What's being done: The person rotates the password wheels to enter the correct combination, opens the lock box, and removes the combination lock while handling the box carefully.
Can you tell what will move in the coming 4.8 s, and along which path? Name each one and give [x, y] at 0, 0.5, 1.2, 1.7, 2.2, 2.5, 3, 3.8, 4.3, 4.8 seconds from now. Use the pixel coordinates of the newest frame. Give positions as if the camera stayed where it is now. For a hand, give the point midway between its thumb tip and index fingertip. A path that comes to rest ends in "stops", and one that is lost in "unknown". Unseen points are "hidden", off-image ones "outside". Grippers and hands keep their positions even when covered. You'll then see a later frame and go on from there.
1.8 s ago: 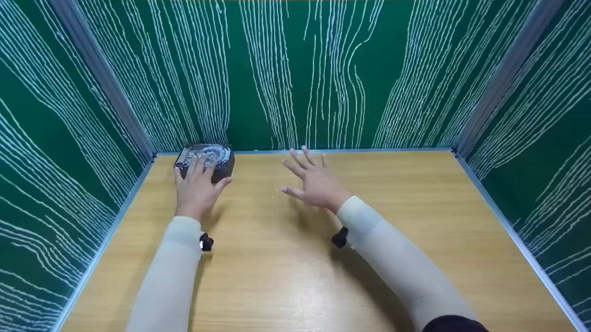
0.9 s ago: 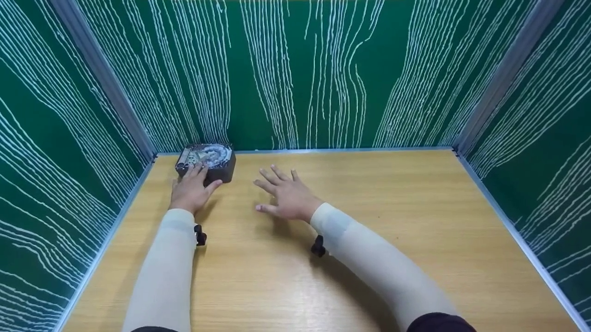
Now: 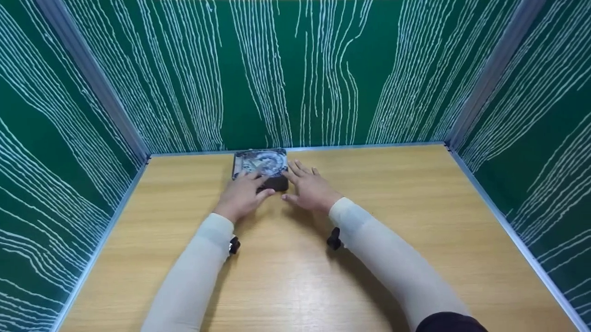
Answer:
dark tin lock box with illustrated lid: [261, 170] [292, 178] [303, 186] stops
left hand: [285, 180] [312, 193] [305, 195] [304, 199] [304, 199] [303, 198] [306, 211] [312, 218] stops
right hand: [294, 182] [314, 182] [329, 190] [330, 194] [331, 193] [330, 192] [324, 213] [319, 221] [324, 218] [319, 213]

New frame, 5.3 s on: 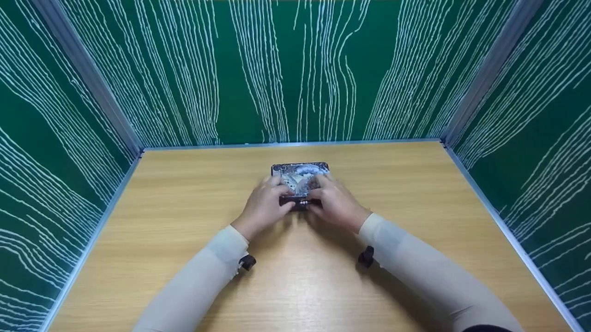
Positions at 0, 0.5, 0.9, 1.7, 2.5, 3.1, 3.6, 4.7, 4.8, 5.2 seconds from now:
left hand: [306, 198] [315, 203] stops

